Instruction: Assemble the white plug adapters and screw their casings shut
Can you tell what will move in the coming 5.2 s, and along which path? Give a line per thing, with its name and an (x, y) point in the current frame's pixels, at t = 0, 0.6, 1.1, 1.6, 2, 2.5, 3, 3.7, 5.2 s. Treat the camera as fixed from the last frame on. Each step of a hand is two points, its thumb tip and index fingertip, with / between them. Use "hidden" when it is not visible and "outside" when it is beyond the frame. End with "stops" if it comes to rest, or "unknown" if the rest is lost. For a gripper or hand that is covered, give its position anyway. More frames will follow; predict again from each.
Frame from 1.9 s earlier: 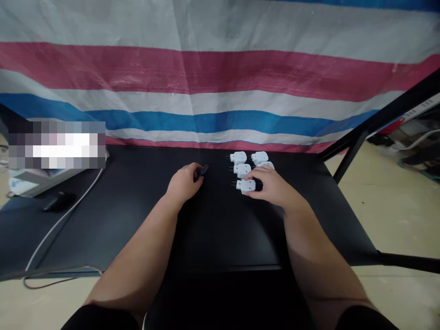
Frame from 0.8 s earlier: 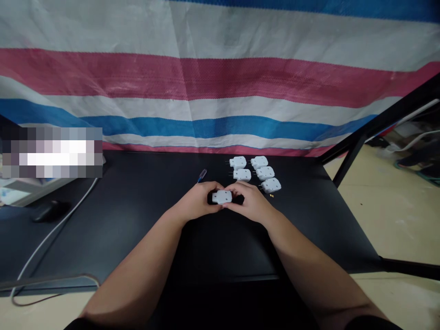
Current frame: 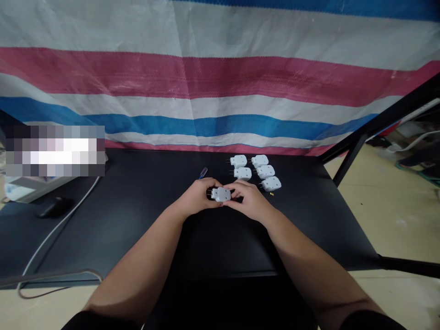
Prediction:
white plug adapter body: (220, 196) (219, 194) (207, 178) (216, 192) (220, 195) (221, 196) (220, 188) (222, 184) (213, 179)
white plug adapter cover: (221, 193) (224, 192) (219, 203) stops
left hand: (224, 204)/(223, 192) (223, 202)/(224, 190) (213, 184)/(208, 173) (222, 204)/(217, 190) (220, 201)/(221, 193) (220, 200)/(222, 191) (218, 192)/(218, 184) (222, 191)/(218, 180) (214, 185)/(215, 172)
right hand: (225, 203)/(221, 190) (227, 200)/(224, 188) (223, 210)/(219, 199) (225, 198)/(220, 188) (225, 202)/(224, 194) (223, 205)/(226, 196) (224, 199)/(227, 195) (224, 190)/(233, 191) (230, 190)/(229, 193)

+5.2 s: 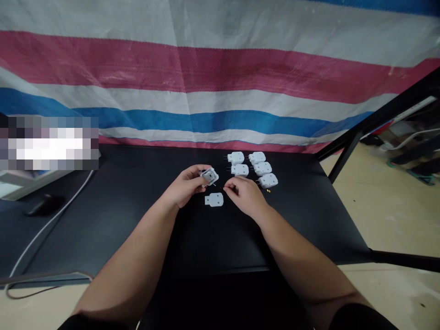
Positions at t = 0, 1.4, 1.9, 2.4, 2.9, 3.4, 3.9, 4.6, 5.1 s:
white plug adapter body: (210, 176) (206, 177) (208, 177) (209, 180) (212, 182) (213, 182) (214, 183) (216, 184) (219, 185)
left hand: (211, 183)/(212, 169) (206, 180)/(210, 169) (208, 182)/(213, 171) (210, 184)/(214, 173) (214, 184)/(214, 176) (215, 184)/(215, 176) (216, 184)/(215, 176) (218, 190)/(215, 180) (222, 196)/(221, 184)
right hand: (226, 188)/(226, 190) (242, 185)/(238, 187) (249, 195)/(245, 196) (239, 198)/(237, 202) (229, 184)/(228, 184) (224, 184)/(227, 182) (229, 182)/(226, 181) (224, 185)/(223, 186) (225, 189)/(230, 188)

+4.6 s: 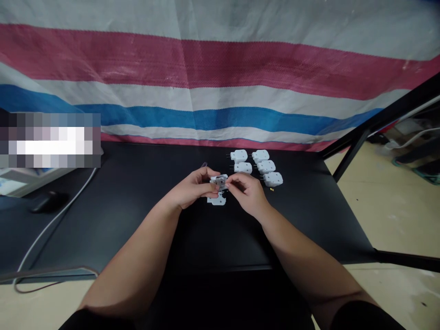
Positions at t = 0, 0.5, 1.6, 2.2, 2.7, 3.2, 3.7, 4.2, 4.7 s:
white plug adapter body: (219, 182) (222, 183) (222, 184) (223, 184) (215, 176) stops
left hand: (221, 188)/(218, 177) (225, 194)/(224, 181) (223, 189)/(222, 178) (222, 191)/(223, 178) (213, 182)/(214, 170) (210, 179)/(211, 168) stops
right hand: (227, 183)/(226, 184) (228, 187)/(234, 186) (226, 183)/(233, 184) (226, 183)/(235, 183) (233, 178)/(239, 180) (228, 191)/(224, 191) (226, 188)/(220, 188) (232, 191)/(227, 189) (231, 188)/(228, 190)

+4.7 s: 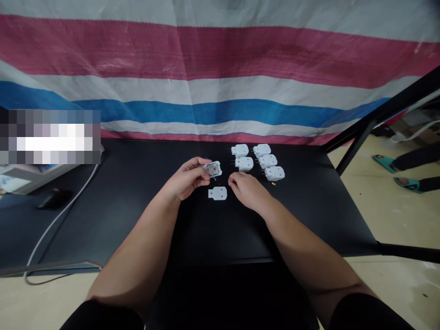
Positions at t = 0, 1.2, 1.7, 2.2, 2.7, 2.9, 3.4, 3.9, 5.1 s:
white plug adapter body: (213, 170) (220, 177) (220, 176) (220, 177) (221, 178) (223, 178) (218, 169) (220, 172) (211, 171)
left hand: (210, 173)/(210, 163) (223, 181)/(221, 171) (219, 181)/(219, 169) (218, 181)/(219, 169) (219, 183)/(220, 172) (220, 183)/(221, 172) (214, 174)/(213, 164) (219, 178)/(215, 170) (220, 178)/(212, 170)
right hand: (232, 182)/(229, 185) (228, 176)/(228, 178) (223, 177)/(228, 168) (223, 176)/(223, 170) (223, 176)/(227, 173) (223, 176)/(228, 172) (222, 179)/(229, 177) (227, 173)/(230, 171) (221, 201)/(220, 188)

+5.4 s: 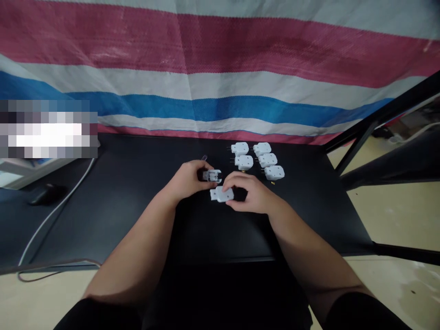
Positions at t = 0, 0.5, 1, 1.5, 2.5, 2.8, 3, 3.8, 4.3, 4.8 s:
white plug adapter body: (212, 176) (218, 186) (219, 187) (241, 176) (211, 186) (211, 185) (212, 185) (219, 186) (221, 187) (222, 188)
white plug adapter cover: (222, 194) (219, 184) (220, 184) (242, 172) (212, 182) (211, 181) (212, 181) (219, 182) (221, 184) (222, 185)
small screwdriver: (203, 159) (203, 159) (203, 159) (203, 159) (194, 154) (191, 155) (210, 150) (227, 171) (226, 169) (218, 165)
left hand: (217, 185)/(215, 174) (222, 194)/(221, 183) (220, 195)/(220, 182) (210, 172)/(210, 165) (195, 167)/(194, 165) (182, 162)/(186, 160) (202, 156)/(193, 153) (219, 193)/(223, 179) (224, 196)/(224, 184) (226, 197)/(225, 185)
right hand: (226, 201)/(221, 193) (223, 192)/(219, 186) (221, 193)/(220, 188) (246, 181)/(248, 179) (221, 192)/(214, 185) (221, 192)/(214, 186) (221, 192)/(219, 173) (227, 168)/(223, 155) (230, 166)/(230, 152) (223, 171)/(222, 157)

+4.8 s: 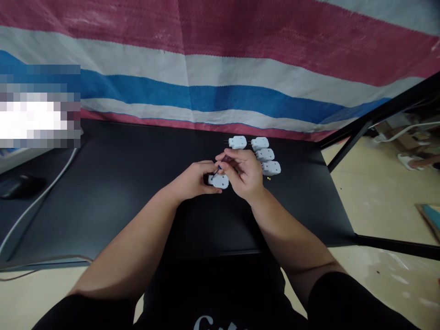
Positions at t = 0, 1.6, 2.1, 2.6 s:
small screwdriver: (223, 164) (220, 175) stops
left hand: (222, 193)/(222, 180) (226, 198)/(228, 188) unknown
right hand: (221, 167)/(221, 152) (223, 171)/(221, 167) stops

